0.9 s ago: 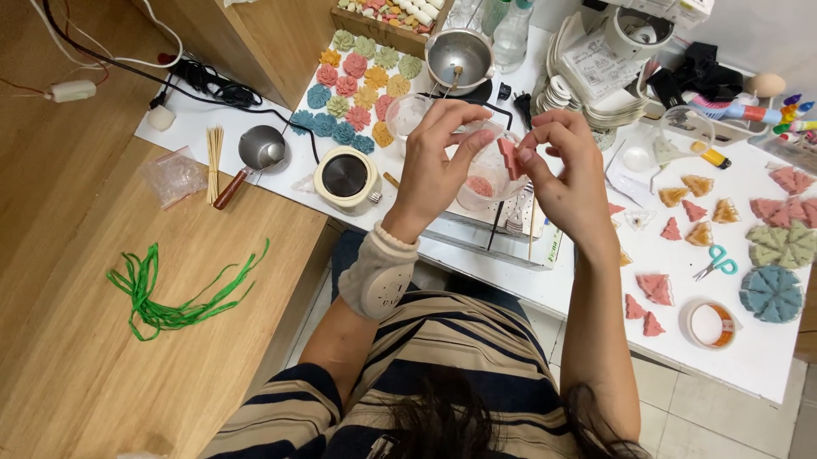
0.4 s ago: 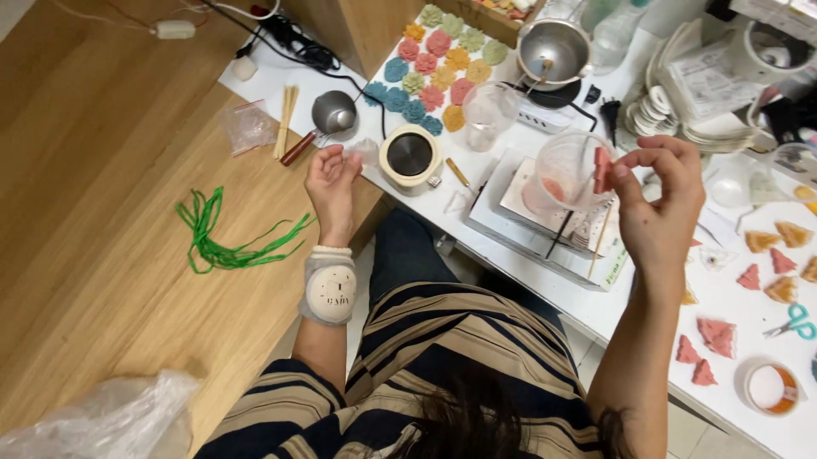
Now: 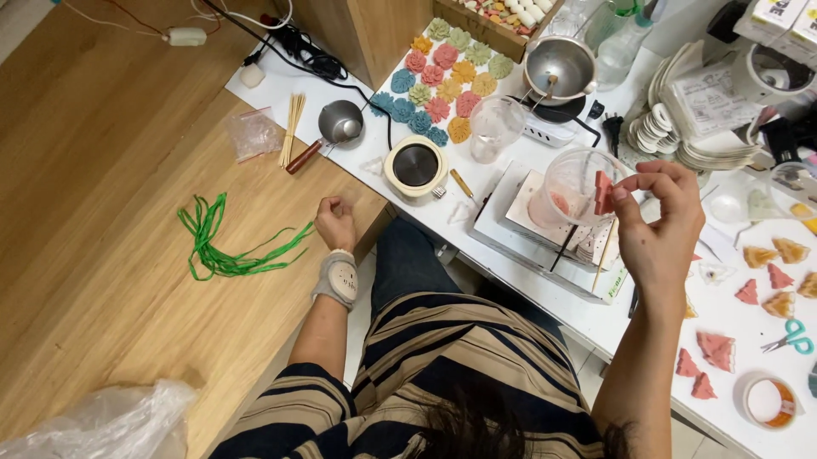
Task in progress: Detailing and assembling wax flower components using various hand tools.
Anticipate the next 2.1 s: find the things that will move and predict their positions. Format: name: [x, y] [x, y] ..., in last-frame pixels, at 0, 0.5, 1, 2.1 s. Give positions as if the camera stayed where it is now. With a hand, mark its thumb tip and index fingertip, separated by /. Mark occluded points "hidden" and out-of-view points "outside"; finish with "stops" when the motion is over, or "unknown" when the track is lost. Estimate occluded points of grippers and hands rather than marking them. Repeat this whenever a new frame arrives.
pink triangular wax piece: [603, 193] [605, 182] [626, 167] [590, 164]
small clear plastic mold: [365, 175] [361, 193] stops
left hand: [345, 202]/[340, 200] [510, 153]/[484, 102] [633, 200]/[641, 139] [595, 193]/[591, 132]
right hand: [619, 193]/[624, 190] [620, 182]/[631, 179] [644, 172]/[650, 170] [583, 251]/[615, 247]

